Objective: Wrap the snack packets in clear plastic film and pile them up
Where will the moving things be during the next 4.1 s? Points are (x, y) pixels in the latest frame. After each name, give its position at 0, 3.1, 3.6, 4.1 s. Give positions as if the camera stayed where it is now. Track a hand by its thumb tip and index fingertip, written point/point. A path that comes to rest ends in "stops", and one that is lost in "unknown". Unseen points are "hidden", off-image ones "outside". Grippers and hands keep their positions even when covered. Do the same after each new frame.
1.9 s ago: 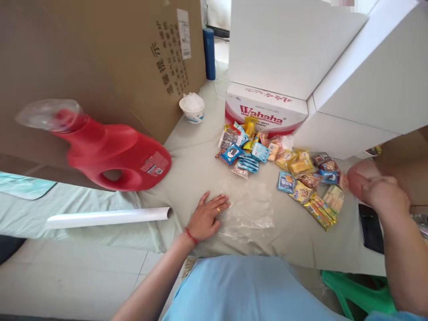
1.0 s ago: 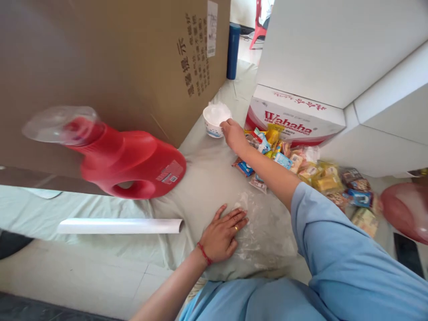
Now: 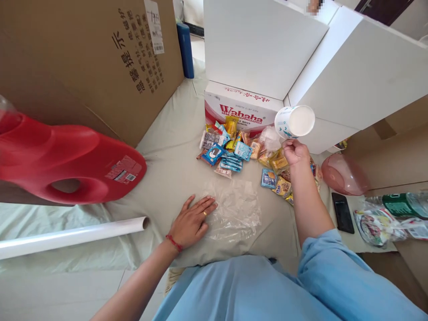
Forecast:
white paper cup with blue pattern: hidden (409, 156) (380, 145) (358, 135)

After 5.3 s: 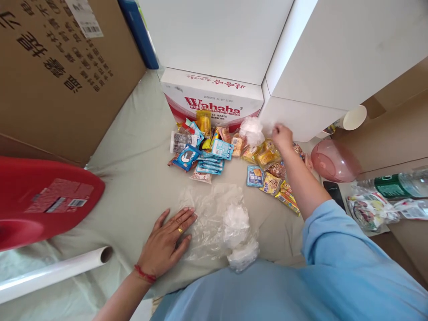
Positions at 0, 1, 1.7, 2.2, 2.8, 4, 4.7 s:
clear plastic film sheet: (211, 218) (211, 218) (211, 218) (211, 218) (211, 242) (208, 253) (230, 241)
bunch of crumpled white plastic: (239, 236) (241, 240) (267, 226) (255, 132) (263, 134) stops

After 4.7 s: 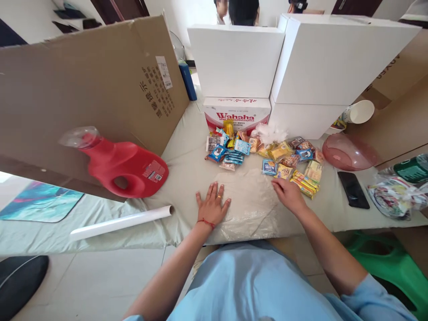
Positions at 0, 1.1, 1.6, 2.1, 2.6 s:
right hand: (273, 184)/(269, 184) (238, 158)/(238, 157) (253, 159)/(249, 153) (252, 161)/(246, 157) (252, 160)/(245, 155)

